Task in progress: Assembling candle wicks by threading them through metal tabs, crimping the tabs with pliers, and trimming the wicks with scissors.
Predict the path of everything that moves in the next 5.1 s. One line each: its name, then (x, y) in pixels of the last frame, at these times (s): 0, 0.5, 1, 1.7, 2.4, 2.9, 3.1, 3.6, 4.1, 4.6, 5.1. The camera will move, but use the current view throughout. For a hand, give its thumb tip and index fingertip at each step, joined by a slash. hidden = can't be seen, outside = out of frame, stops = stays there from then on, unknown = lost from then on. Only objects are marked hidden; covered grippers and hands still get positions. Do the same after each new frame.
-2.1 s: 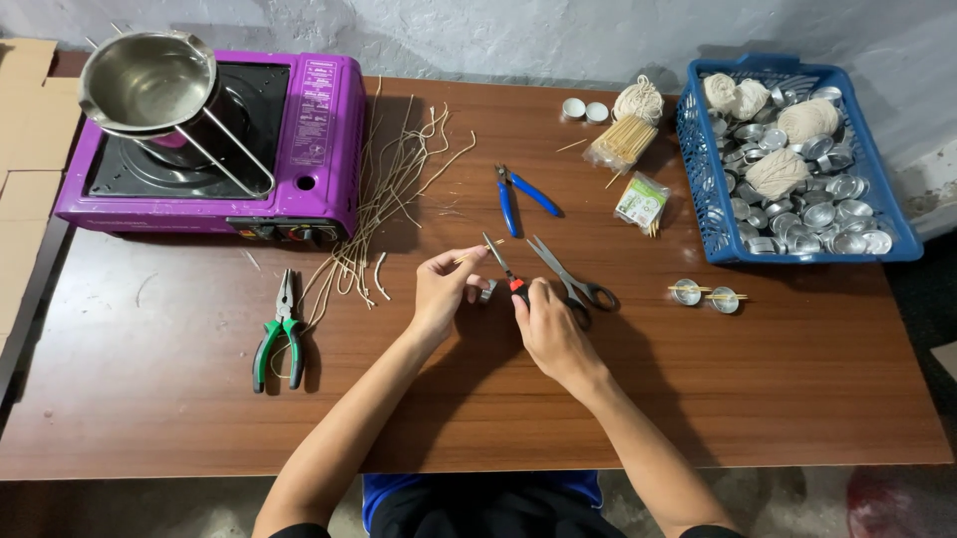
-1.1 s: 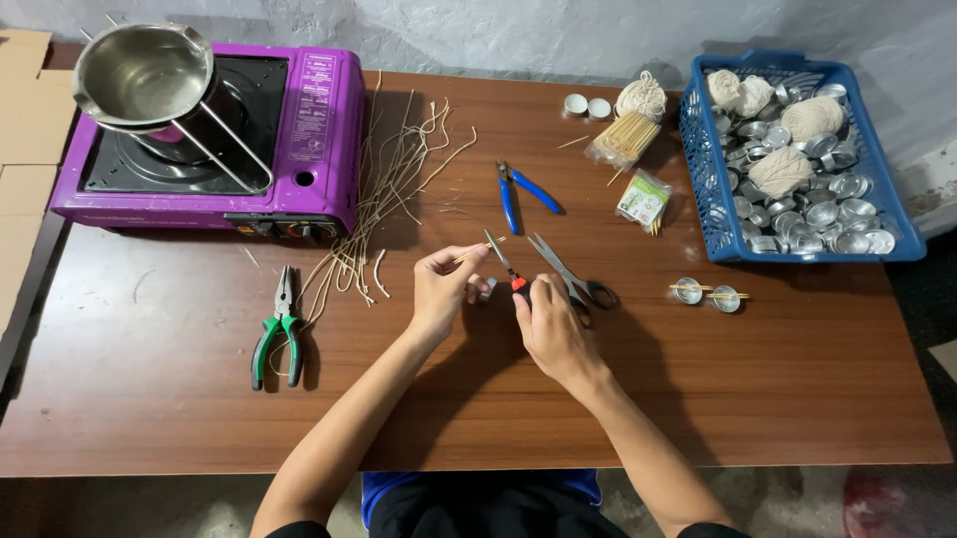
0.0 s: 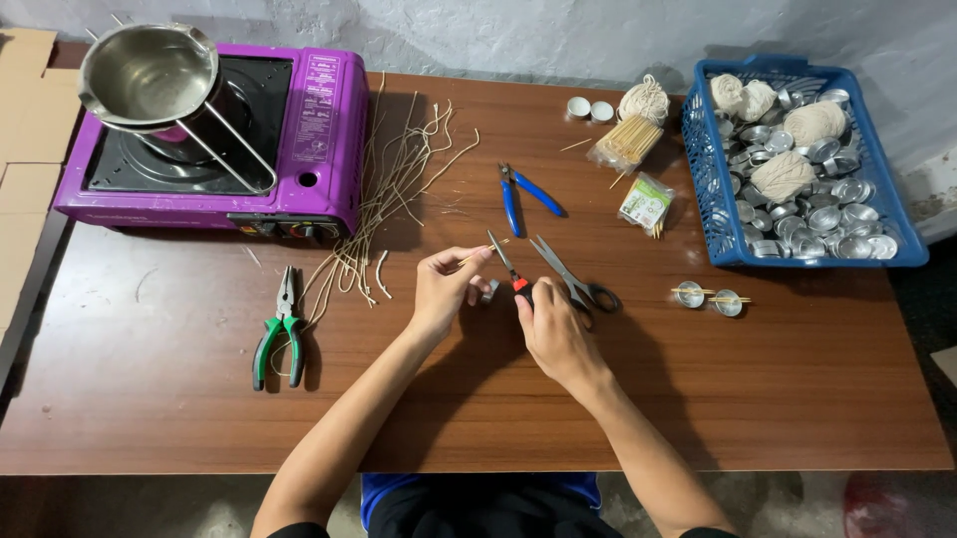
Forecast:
red and black pliers: (517, 279) (518, 279) (518, 279) (518, 277) (518, 277) (516, 279) (518, 277) (580, 214) (573, 192) stops
thin wooden stick: (487, 250) (490, 250) (490, 249) (488, 250) (490, 250) (490, 250) (490, 250) (453, 244) (443, 237) (445, 237) (447, 245)
small aluminum tealight cup: (490, 288) (490, 288) (490, 288) (490, 288) (490, 288) (490, 288) (490, 288) (490, 288) (490, 288) (490, 288) (511, 296)
left hand: (490, 253)/(488, 251) (492, 255)/(490, 252) (493, 253)/(490, 252) (492, 253)/(489, 251) (494, 255)/(491, 253) (492, 254)/(490, 252) (493, 256)/(491, 252) (459, 241)/(459, 244) (450, 238)/(446, 239) (449, 237)/(449, 238) (455, 242)/(451, 244)
right hand: (515, 300)/(533, 297) (515, 299)/(535, 293) (514, 298)/(533, 296) (515, 296)/(536, 295) (515, 298)/(534, 291) (510, 297)/(532, 286) (513, 297)/(533, 286) (577, 229)/(592, 236) (568, 211)/(595, 199) (486, 298)/(490, 265) (510, 310)/(516, 278)

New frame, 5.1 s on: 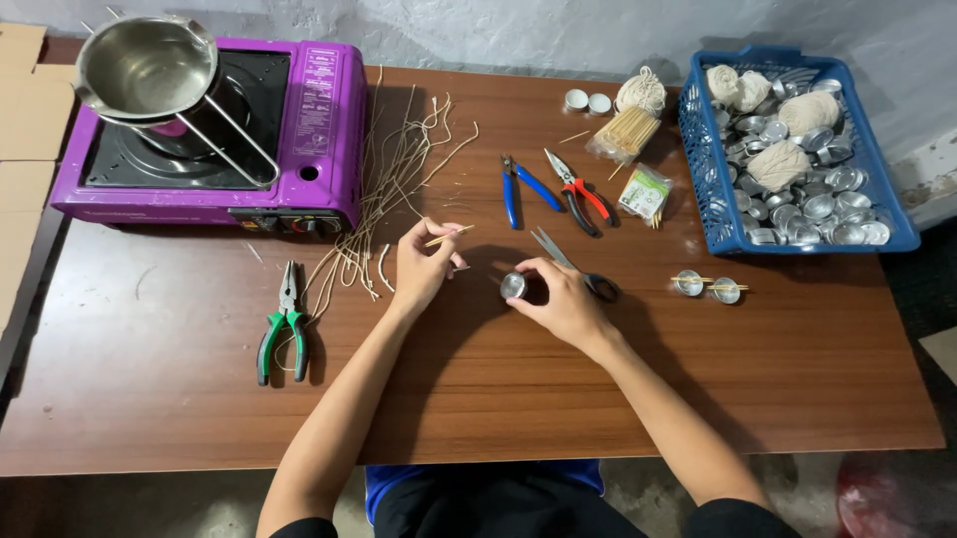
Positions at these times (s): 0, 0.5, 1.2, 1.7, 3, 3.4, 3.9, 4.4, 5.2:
thin wooden stick: (449, 236) (489, 256) (541, 256) (542, 261) (526, 268) (525, 268) stops
short white wick: (461, 269) hidden hidden (488, 253) (502, 260) (502, 260) (501, 264) (508, 266) (508, 271)
left hand: (457, 233)/(453, 235) (494, 262)/(496, 253) (462, 270)/(453, 256) (489, 258)/(489, 255) (497, 271)/(497, 261) (495, 272)/(497, 260) (499, 273)/(502, 253) (506, 276)/(508, 252) (511, 280)/(511, 258)
right hand: (512, 300)/(518, 268) (517, 272)/(521, 246) (547, 263)/(551, 253) (547, 267)/(544, 258) (538, 271)/(532, 268) (534, 273)/(527, 269) stops

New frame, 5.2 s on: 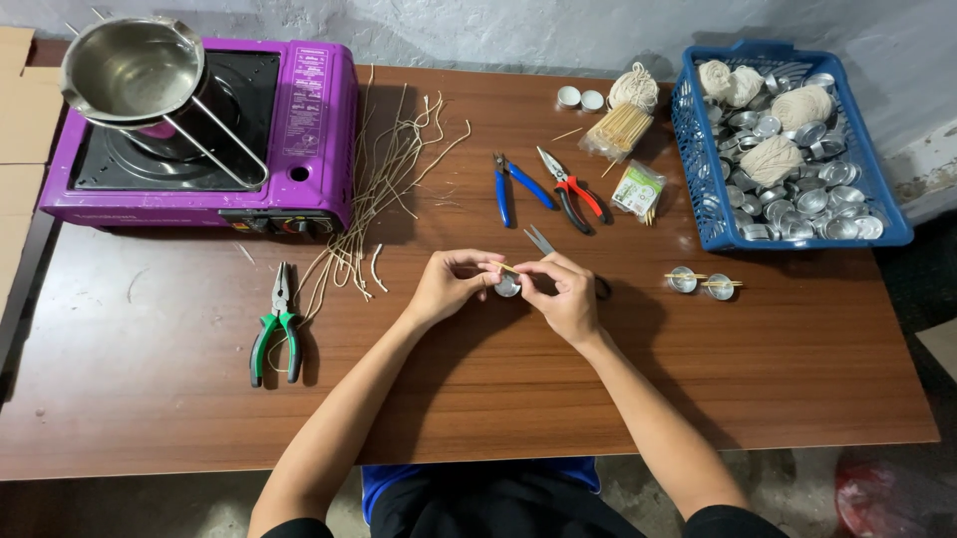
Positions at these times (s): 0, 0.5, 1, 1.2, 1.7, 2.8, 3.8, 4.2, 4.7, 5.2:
left hand: (504, 279)/(504, 256) (502, 273)/(502, 255) (504, 273)/(504, 262) (510, 274)/(510, 264) (507, 271)/(505, 264) (498, 267)/(500, 255) stops

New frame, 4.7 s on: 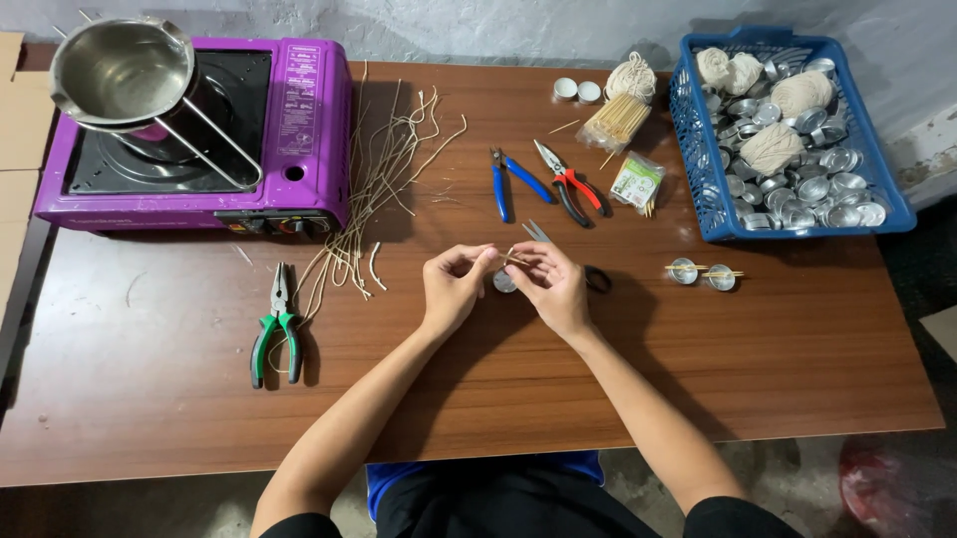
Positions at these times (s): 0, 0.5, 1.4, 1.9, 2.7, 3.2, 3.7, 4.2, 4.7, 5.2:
thin wooden stick: (513, 260) (508, 261) (511, 255) (509, 258) (507, 277) (506, 277) (506, 277) (508, 277) (514, 277) (631, 256)
small aluminum tealight cup: (505, 279) (505, 279) (505, 279) (505, 279) (505, 279) (505, 279) (505, 279) (507, 277) (516, 279) (631, 259)
short white wick: (505, 257) (507, 258) (506, 252) (509, 258) (507, 277) (506, 277) (506, 277) (507, 276) (516, 276) (631, 256)
left hand: (495, 251)/(493, 246) (500, 256)/(498, 251) (496, 254)/(492, 245) (495, 258)/(491, 248) (493, 284)/(490, 272) (490, 284)/(490, 271) stops
right hand: (507, 267)/(514, 246) (505, 265)/(505, 260) (528, 259)/(524, 252) (523, 264)/(520, 244) (523, 277)/(520, 273) (524, 279)/(521, 276) (519, 285)/(521, 263) (504, 296)/(509, 260) (511, 295)/(513, 264) (625, 277)/(632, 247)

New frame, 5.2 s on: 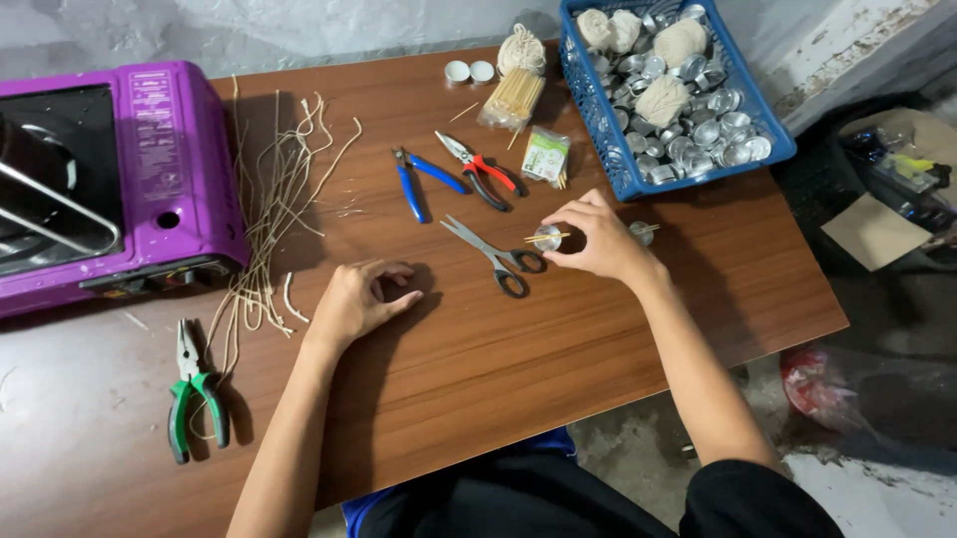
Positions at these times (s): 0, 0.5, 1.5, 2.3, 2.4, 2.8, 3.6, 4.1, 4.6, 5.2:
thin wooden stick: (547, 236) (568, 236) stops
small aluminum tealight cup: (547, 239) (569, 237) stops
short white wick: (547, 236) (568, 235) stops
small aluminum tealight cup: hidden hidden hidden hidden hidden hidden hidden (674, 141) (604, 169) (438, 285)
right hand: (546, 258)/(546, 227) (568, 254)/(568, 224) (575, 254)/(573, 223) (577, 256)/(575, 218) (576, 258)/(575, 212) (671, 159)/(669, 156) (661, 154)/(660, 155) (663, 160)/(674, 157) (589, 190)/(595, 156) (434, 308)/(429, 258)

